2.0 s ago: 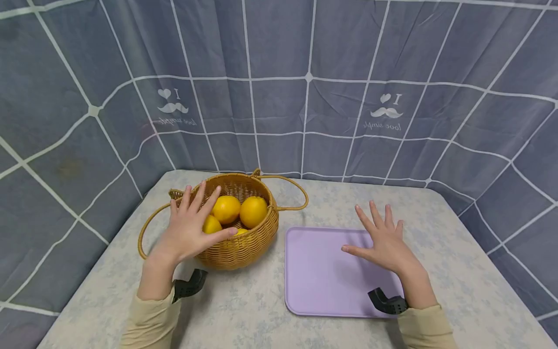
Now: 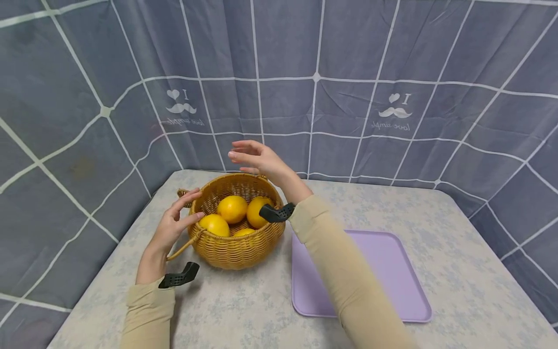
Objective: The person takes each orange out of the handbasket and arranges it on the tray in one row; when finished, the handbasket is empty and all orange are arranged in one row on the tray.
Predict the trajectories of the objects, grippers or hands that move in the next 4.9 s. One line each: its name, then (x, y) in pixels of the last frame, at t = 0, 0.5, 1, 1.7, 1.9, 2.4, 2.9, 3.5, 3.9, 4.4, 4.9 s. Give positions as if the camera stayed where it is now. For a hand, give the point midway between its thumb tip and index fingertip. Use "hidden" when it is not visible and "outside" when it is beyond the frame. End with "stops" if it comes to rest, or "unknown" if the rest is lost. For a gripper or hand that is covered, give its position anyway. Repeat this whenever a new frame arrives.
orange: (232, 208) (232, 208) (232, 208) (230, 212) (230, 213) (231, 214) (231, 213) (230, 211) (229, 207) (231, 195) (259, 181)
right hand: (228, 151) (212, 182) (215, 198) (222, 205) (225, 207) (226, 213) (227, 216) (226, 215) (224, 208) (225, 189) (253, 175)

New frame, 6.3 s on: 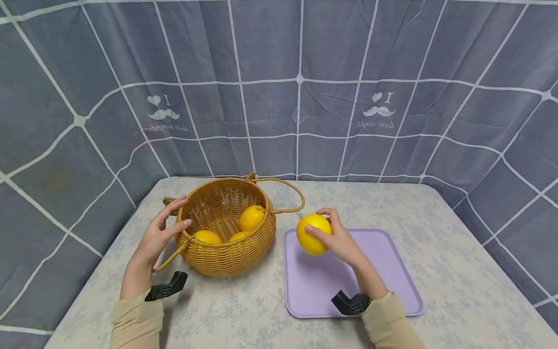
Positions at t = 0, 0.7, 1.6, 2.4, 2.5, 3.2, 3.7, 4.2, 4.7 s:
orange: (314, 235) (307, 249) (301, 256) (299, 257) (299, 257) (301, 257) (295, 263) stops
right hand: (309, 222) (303, 236) (294, 243) (294, 253) (292, 253) (290, 250) (290, 223) (263, 187) (230, 181)

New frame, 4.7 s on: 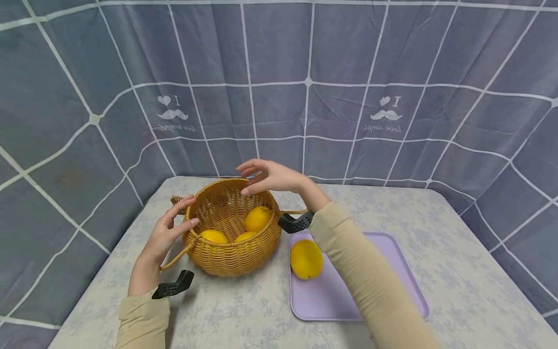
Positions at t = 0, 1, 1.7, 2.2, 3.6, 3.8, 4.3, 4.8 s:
orange: (258, 220) (258, 220) (253, 224) (252, 224) (234, 223) (233, 222) (230, 219) (237, 199)
right hand: (238, 181) (224, 209) (228, 217) (231, 217) (231, 222) (230, 222) (222, 217) (234, 193)

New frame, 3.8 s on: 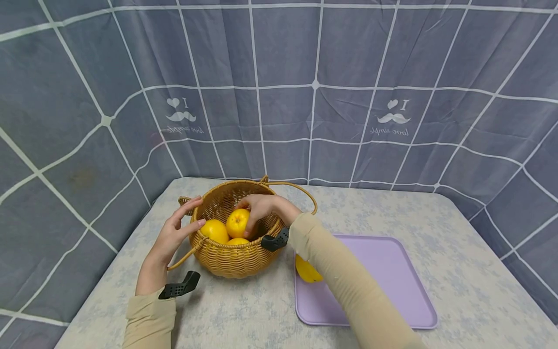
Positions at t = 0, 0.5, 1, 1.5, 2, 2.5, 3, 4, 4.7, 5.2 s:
orange: (239, 223) (236, 221) (244, 201) (284, 199) (315, 217) (333, 238) (341, 246) (346, 260) stops
right hand: (236, 224) (228, 218) (240, 195) (278, 196) (310, 213) (327, 237) (335, 245) (340, 258) stops

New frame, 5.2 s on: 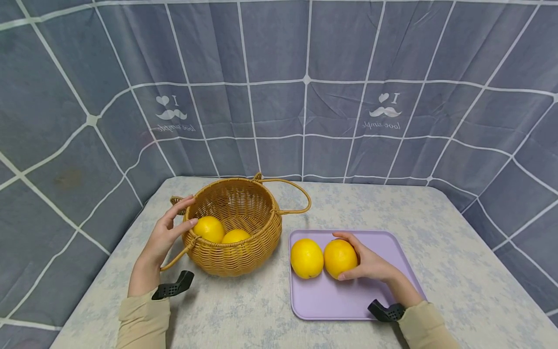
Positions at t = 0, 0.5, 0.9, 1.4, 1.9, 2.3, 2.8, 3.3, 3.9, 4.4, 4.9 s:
right hand: (334, 255) (332, 256) (334, 255) (334, 252) (325, 221) (296, 189) (251, 163) (215, 162) (200, 186) (199, 207) (198, 218)

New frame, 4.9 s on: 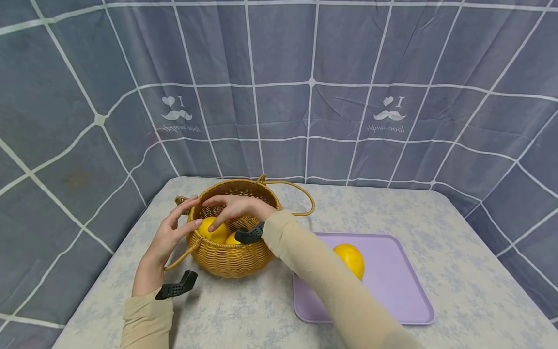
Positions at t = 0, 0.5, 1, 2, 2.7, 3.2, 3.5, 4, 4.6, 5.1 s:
orange: (213, 231) (212, 231) (211, 232) (211, 233) (213, 233) (222, 224) (232, 210) (256, 197) (309, 184) (351, 193)
right hand: (202, 218) (205, 226) (207, 231) (207, 233) (210, 234) (218, 218) (229, 204) (252, 191) (306, 179) (349, 184)

